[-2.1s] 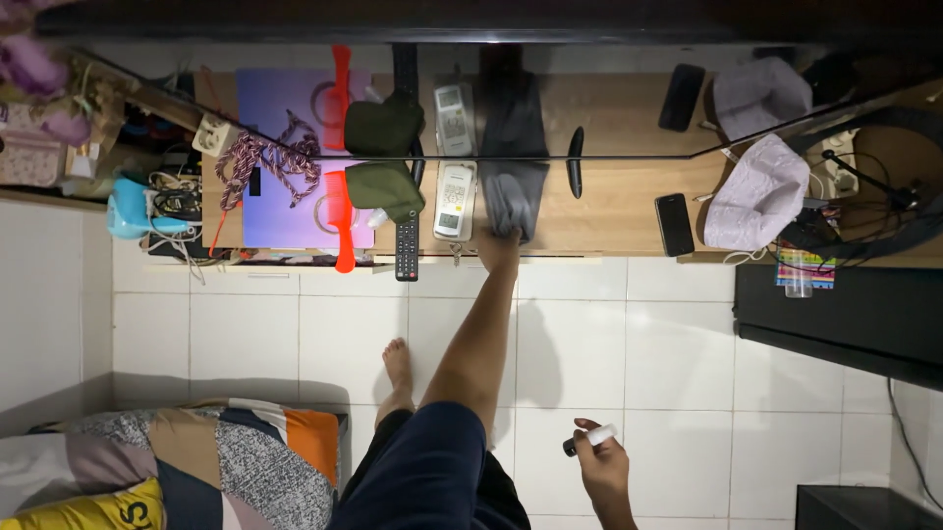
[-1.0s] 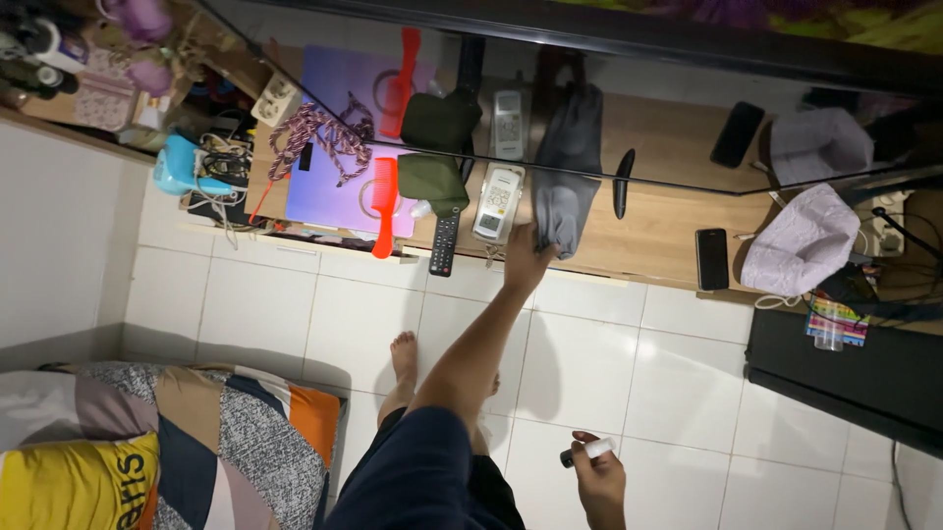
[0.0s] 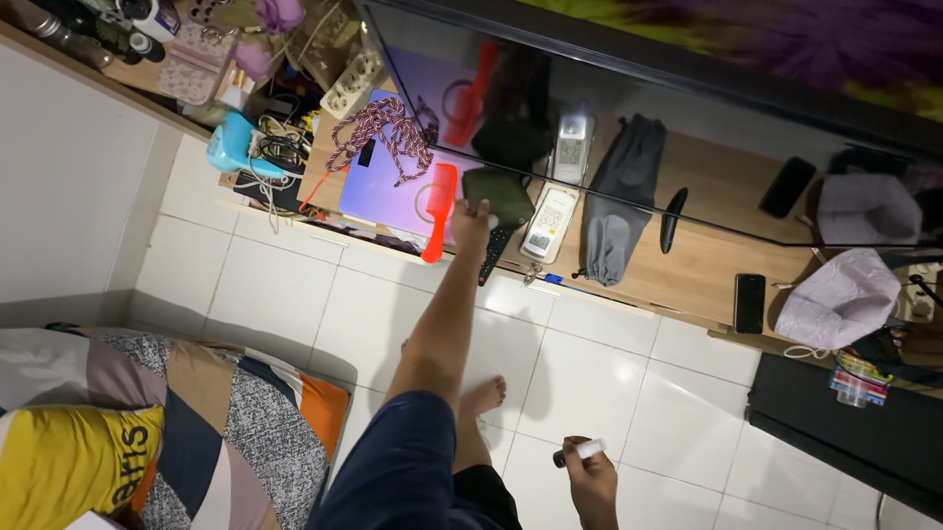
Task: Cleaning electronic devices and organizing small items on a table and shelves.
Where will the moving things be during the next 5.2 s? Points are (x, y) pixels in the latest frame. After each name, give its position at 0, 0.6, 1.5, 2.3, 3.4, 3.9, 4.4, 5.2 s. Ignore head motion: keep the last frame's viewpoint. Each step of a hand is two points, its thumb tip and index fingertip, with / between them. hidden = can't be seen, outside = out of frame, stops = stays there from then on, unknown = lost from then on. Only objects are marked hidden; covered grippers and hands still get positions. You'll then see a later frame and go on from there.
olive green pouch: (497, 194) (423, 220) (358, 172) stops
small spray bottle with white cap: (581, 452) (583, 442) (339, 245) (194, 237) hidden hidden (305, 435) (309, 448)
left hand: (488, 201)/(475, 198) (416, 245)/(417, 243) (316, 229)/(325, 217) (193, 222)/(205, 235) unknown
right hand: (568, 444)/(566, 443) (571, 436)/(571, 433) (323, 246)/(332, 245) (328, 278)/(322, 282) (208, 98)/(206, 86) (168, 68)/(162, 54) (240, 148)/(236, 141) (411, 514)/(415, 501)

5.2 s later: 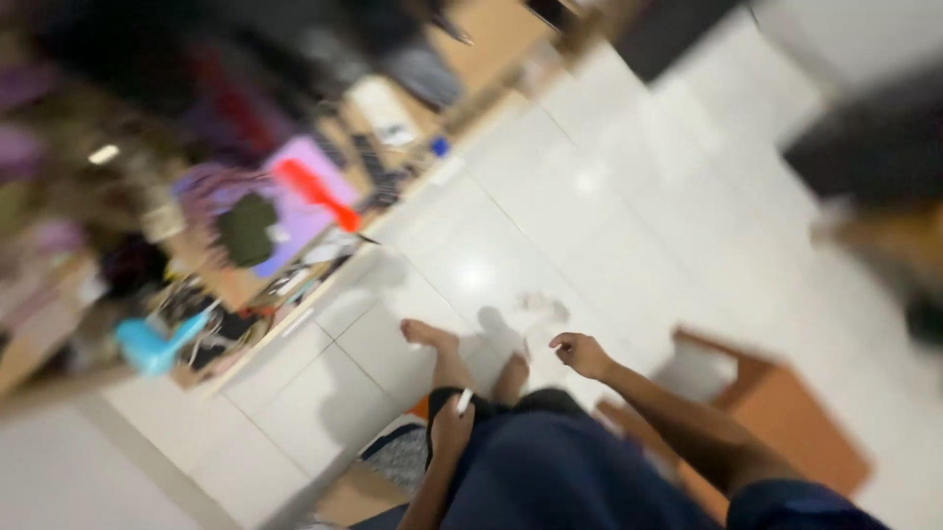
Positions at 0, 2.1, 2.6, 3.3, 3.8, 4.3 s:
small spray bottle with white cap: (464, 402) hidden hidden hidden hidden outside
white cloth: (539, 311) (539, 311) (577, 381) outside outside outside
right hand: (562, 351)/(556, 345) (606, 431)/(614, 436) (597, 444)/(596, 446) outside outside outside

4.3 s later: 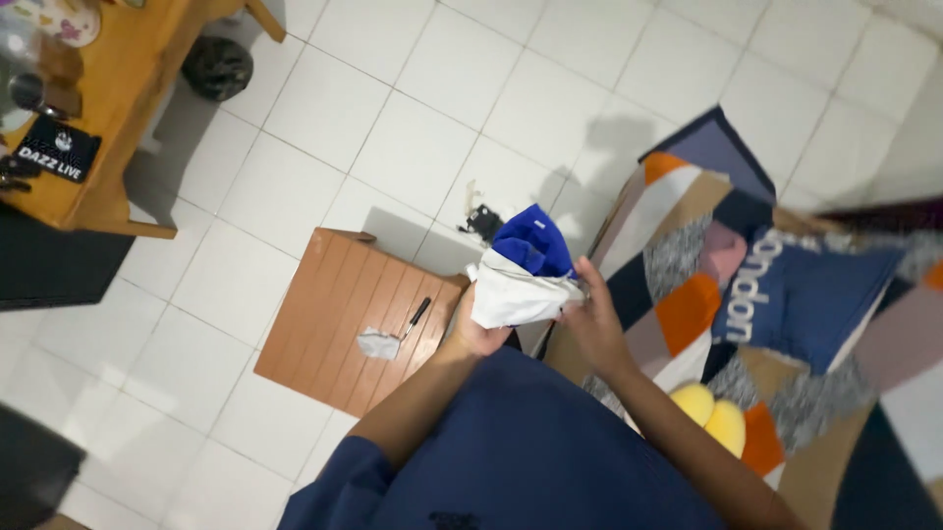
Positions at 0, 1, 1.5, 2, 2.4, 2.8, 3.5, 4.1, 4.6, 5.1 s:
small spray bottle with white cap: (473, 275) (441, 9) outside outside hidden hidden hidden hidden hidden hidden
white cloth: (519, 296) (494, 23) outside outside outside outside outside outside outside outside
blue cloth: (532, 243) outside outside outside outside outside outside outside outside outside
left hand: (491, 273)/(522, 265) outside outside outside outside outside outside outside outside outside
right hand: (565, 306)/(581, 263) outside outside outside outside outside outside outside unknown

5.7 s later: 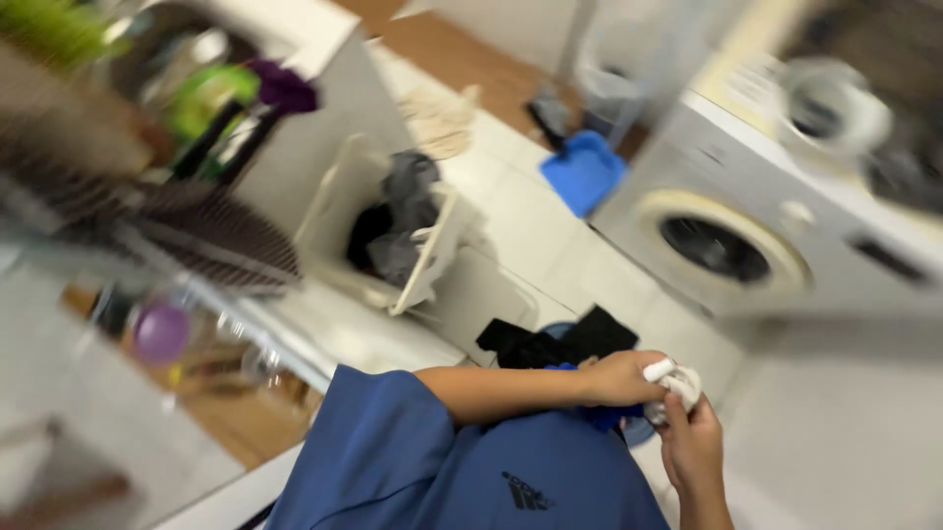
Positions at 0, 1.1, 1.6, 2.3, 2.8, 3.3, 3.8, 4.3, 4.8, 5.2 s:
small spray bottle with white cap: (659, 371) (420, 205) (350, 177) (263, 96) (333, 171) (344, 195) (299, 182) (248, 166) (324, 209) (228, 116)
white cloth: (676, 392) (341, 102) (285, 106) (282, 104) (286, 103) (243, 62) (224, 59) (220, 57) (218, 99) (203, 77)
blue cloth: (607, 414) (455, 209) (399, 178) (319, 87) (370, 156) (378, 175) (317, 113) (305, 138) (382, 197) (281, 110)
left hand: (667, 395)/(676, 379) (438, 196)/(437, 194) (362, 157)/(362, 161) (276, 76)/(274, 80) (336, 151)/(335, 156) (351, 174)/(347, 177) (251, 67)/(232, 65) (259, 147)/(252, 142) (324, 193)/(320, 187) (235, 98)/(234, 94)
right hand: (672, 398)/(672, 378) (334, 73)/(323, 61) (286, 94)/(267, 84) (311, 101)/(301, 103) (340, 150)/(316, 148) (253, 67)/(231, 58) (226, 38)/(202, 31) (207, 54)/(185, 51) (269, 105)/(227, 100) (282, 114)/(269, 118)

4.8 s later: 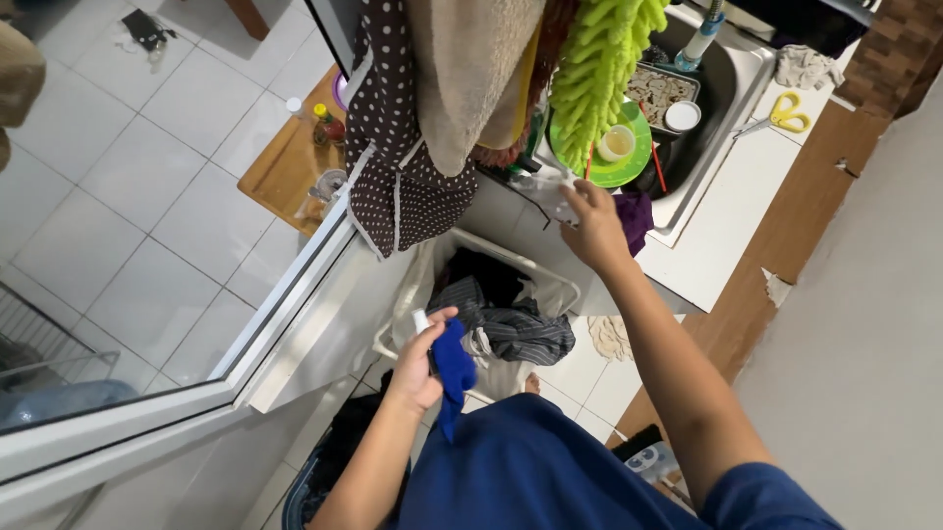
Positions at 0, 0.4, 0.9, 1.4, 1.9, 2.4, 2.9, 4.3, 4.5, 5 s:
small spray bottle with white cap: (421, 322) (491, 252) (505, 231) (462, 215) (447, 351) (454, 393) outside hidden hidden hidden
blue cloth: (452, 371) (523, 289) (533, 295) (536, 192) (552, 212) (552, 212) (552, 212) (552, 212) (552, 212) hidden
left hand: (440, 322)/(452, 310) (509, 266)/(527, 249) (527, 260)/(537, 232) (478, 222)/(473, 211) (461, 353)/(461, 345) (451, 416)/(456, 352) (314, 463)/(314, 452) outside outside outside
right hand: (564, 231)/(562, 188) (551, 249)/(549, 231) (547, 274)/(542, 271) (562, 176)/(577, 167) (541, 240)/(546, 220) (451, 400)/(452, 389) outside (319, 461)/(326, 448) (295, 470)/(300, 460) (117, 352)/(116, 344)

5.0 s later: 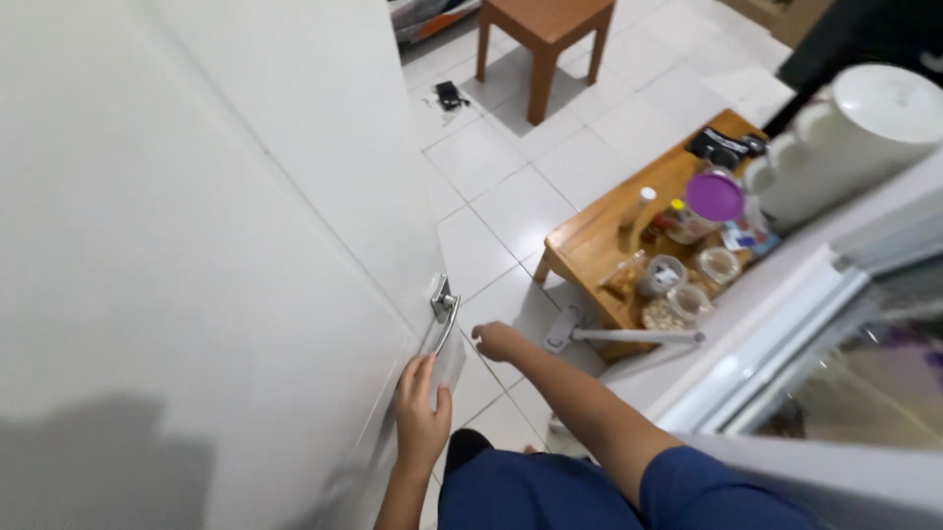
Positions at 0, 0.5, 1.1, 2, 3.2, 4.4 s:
white door with metal handle: (250, 265) (160, 278) (336, 313) hidden hidden hidden
black set-top box with cord: (449, 96) (449, 96) (449, 96) (449, 96) (449, 96) (460, 73)
left hand: (440, 387)/(430, 357) (390, 389)/(359, 348) (389, 258)/(374, 259) (338, 117)/(336, 122) (401, 73)/(401, 76) (443, 76)/(446, 83)
right hand: (482, 349)/(476, 342) (540, 355)/(540, 348) (489, 175)/(486, 172) (485, 110)/(488, 112) (439, 78)/(449, 79) (454, 74)/(467, 71)

